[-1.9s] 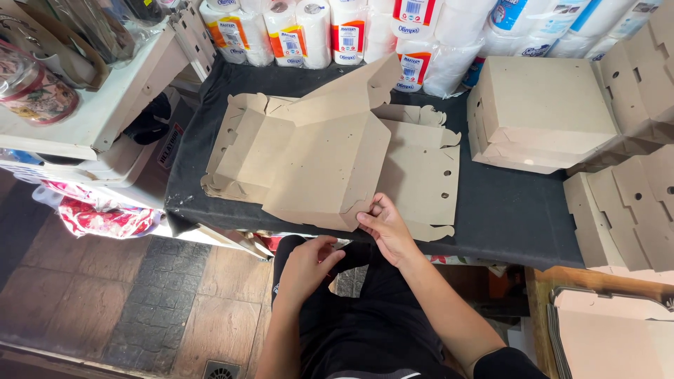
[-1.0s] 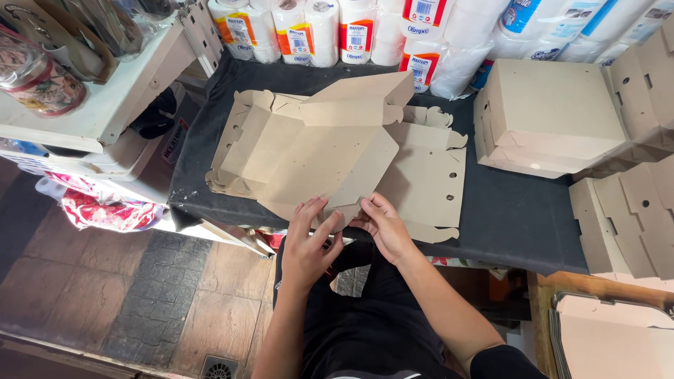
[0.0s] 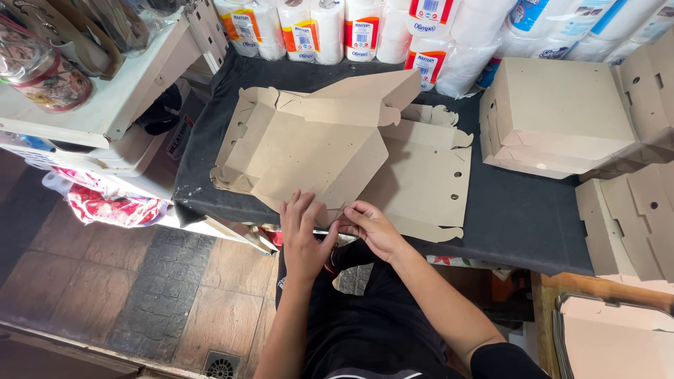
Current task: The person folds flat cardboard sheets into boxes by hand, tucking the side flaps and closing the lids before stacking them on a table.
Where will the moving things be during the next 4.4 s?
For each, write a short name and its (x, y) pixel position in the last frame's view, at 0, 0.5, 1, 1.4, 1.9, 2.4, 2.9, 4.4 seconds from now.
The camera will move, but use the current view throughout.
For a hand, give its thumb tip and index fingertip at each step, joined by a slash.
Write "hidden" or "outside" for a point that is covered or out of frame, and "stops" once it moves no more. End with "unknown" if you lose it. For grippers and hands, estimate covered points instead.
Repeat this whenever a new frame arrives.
brown cardboard folding box: (335, 145) (334, 146) (332, 149) (331, 148) (323, 139) (285, 116) (275, 110) (396, 177)
left hand: (336, 219)/(323, 203) (337, 220)/(318, 196) (324, 214)/(305, 198) (326, 219)/(308, 195) (316, 214)/(290, 194) (261, 173)/(224, 168) (200, 196)/(172, 196) (343, 219)/(317, 208)
right hand: (346, 208)/(345, 214) (355, 191)/(352, 191) (347, 198)/(346, 197) (349, 196)/(347, 195) (363, 184)/(354, 183) (364, 195)/(356, 194) (367, 196)/(359, 196) (410, 151)/(416, 118)

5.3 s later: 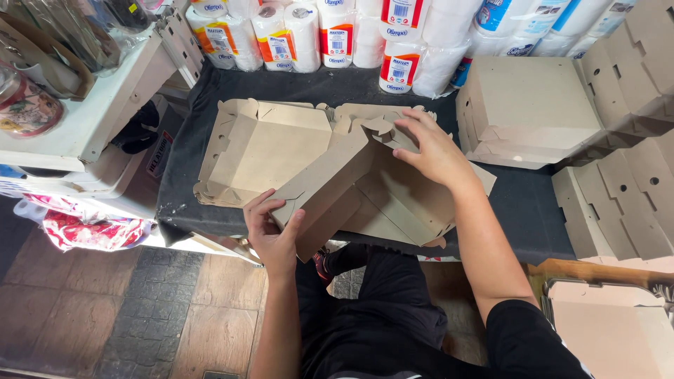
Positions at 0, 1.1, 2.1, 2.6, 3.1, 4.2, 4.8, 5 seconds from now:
brown cardboard folding box: (369, 177) (370, 175) (388, 176) (392, 176) (388, 178) (386, 183) (368, 181) (366, 179)
left hand: (306, 209)/(283, 205) (309, 208)/(285, 202) (348, 224)/(327, 213) (353, 223)/(333, 212) (328, 195)/(312, 188) (344, 223)/(337, 204) (345, 214)/(329, 190) (354, 212)/(335, 188)
right hand: (395, 151)/(394, 121) (379, 137)/(388, 134) (394, 122)/(384, 119) (396, 126)/(386, 124) (398, 124)/(392, 122) (400, 132)/(396, 117) (413, 219)/(404, 152) (394, 220)/(400, 156)

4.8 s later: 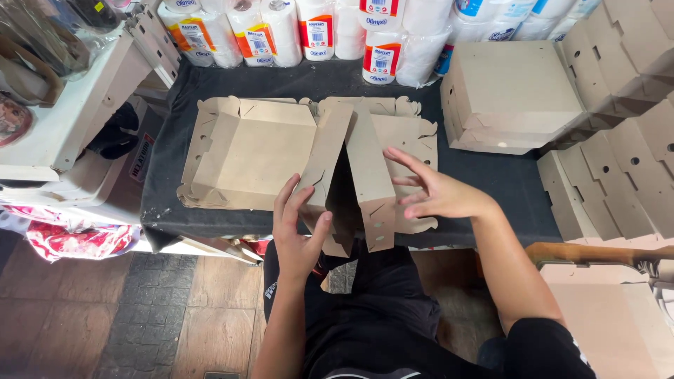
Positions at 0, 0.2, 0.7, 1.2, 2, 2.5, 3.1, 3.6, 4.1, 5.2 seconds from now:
brown cardboard folding box: (351, 177) (350, 175) (337, 168) (333, 163) (334, 163) (327, 165) (335, 160) (333, 161) (337, 161) (355, 167)
left hand: (329, 212)/(311, 188) (338, 209)/(317, 186) (334, 204)/(309, 187) (320, 207)/(302, 193) (313, 205)/(297, 197) (303, 204)/(288, 197) (328, 208)/(306, 196) (317, 207)/(301, 195) (329, 209)/(307, 195) (300, 206)/(291, 201)
right hand: (398, 213)/(387, 146) (379, 214)/(383, 150) (356, 205)/(359, 160) (355, 217)/(352, 179) (351, 223)/(346, 188) (348, 226)/(342, 192) (340, 212)/(335, 185) (340, 211)/(331, 189) (336, 217)/(327, 189) (430, 196)/(429, 177)

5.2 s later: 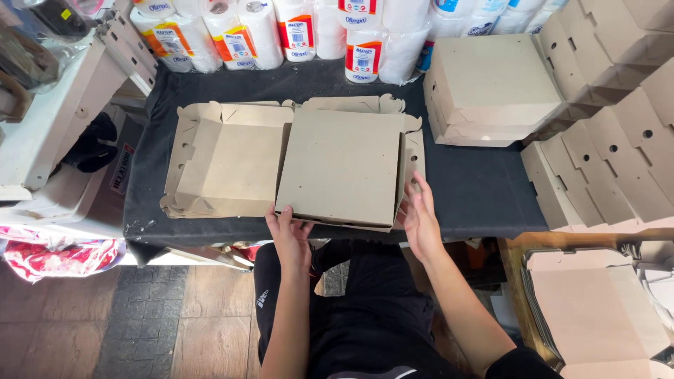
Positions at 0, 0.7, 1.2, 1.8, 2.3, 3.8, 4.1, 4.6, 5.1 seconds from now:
brown cardboard folding box: (341, 168) (418, 172) (444, 137) (477, 92) (500, 67) (508, 53) stops
brown cardboard folding box: (265, 161) (265, 161) (265, 161) (265, 161) (265, 161) (265, 161) (265, 161) (337, 145) (324, 147)
left hand: (287, 210)/(279, 206) (382, 230)/(368, 193) (396, 200)/(371, 171) (437, 150)/(422, 141) (458, 95)/(437, 91) (446, 182)/(446, 167) (419, 215)/(420, 193) (405, 234)/(409, 208) (403, 229)/(407, 189)
right hand: (417, 194)/(416, 175) (484, 193)/(482, 172) (504, 193)/(504, 162) (469, 194)/(473, 184) (463, 195)/(465, 189) (460, 194)/(463, 189) (457, 196)/(458, 192) (421, 212)/(422, 197) (411, 223)/(410, 195)

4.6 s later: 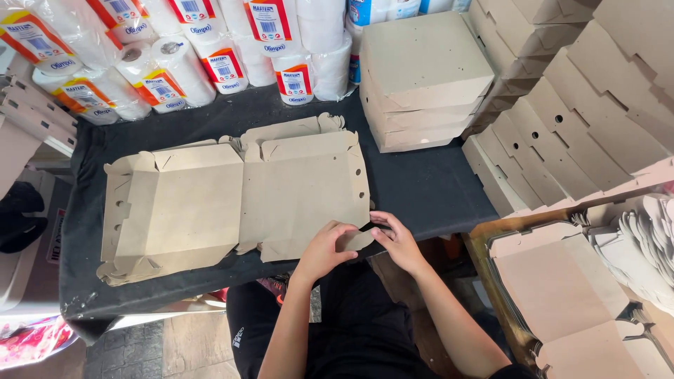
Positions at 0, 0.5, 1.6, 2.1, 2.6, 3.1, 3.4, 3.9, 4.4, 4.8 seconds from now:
brown cardboard folding box: (242, 200) (238, 202) (237, 202) (237, 203) (256, 197) stops
left hand: (358, 256)/(358, 229) (355, 252)/(352, 211) (349, 229)/(350, 215) (342, 235)/(345, 226) (326, 273)/(332, 265) (314, 279)/(318, 273) (316, 276)/(320, 270) stops
right hand: (370, 230)/(370, 214) (363, 243)/(357, 214) (351, 214)/(351, 219) (352, 206)/(350, 212) (378, 170)/(373, 170) (381, 170)/(366, 172) (366, 185)/(364, 170) (367, 189)/(361, 173) stops

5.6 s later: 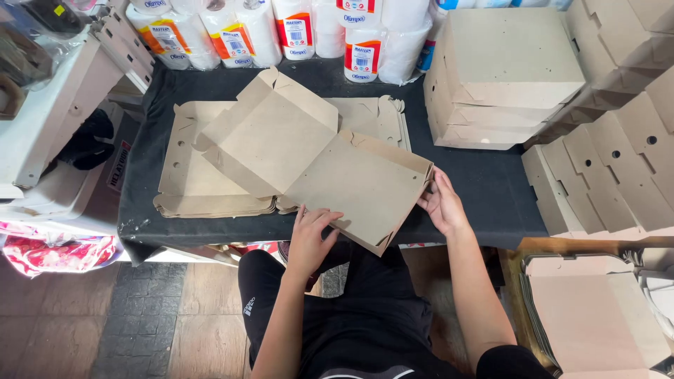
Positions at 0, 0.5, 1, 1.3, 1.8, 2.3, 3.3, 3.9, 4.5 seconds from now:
brown cardboard folding box: (312, 163) (318, 175) (321, 173) (322, 173) (324, 169) (295, 192) (300, 180) (307, 175) (299, 179)
left hand: (338, 232)/(342, 215) (366, 223)/(368, 218) (342, 230)/(342, 218) (327, 246)/(315, 233) (312, 216)/(315, 212) (288, 206)/(292, 206) (337, 209)/(323, 177) (333, 209)/(323, 180) (327, 204)/(303, 171)
right hand: (437, 174)/(429, 164) (379, 230)/(382, 207) (384, 214)/(382, 198) (392, 207)/(385, 192) (397, 204)/(394, 185) (426, 187)/(451, 153) (425, 177)/(430, 155) (422, 181)/(429, 156) (417, 184)/(434, 152)

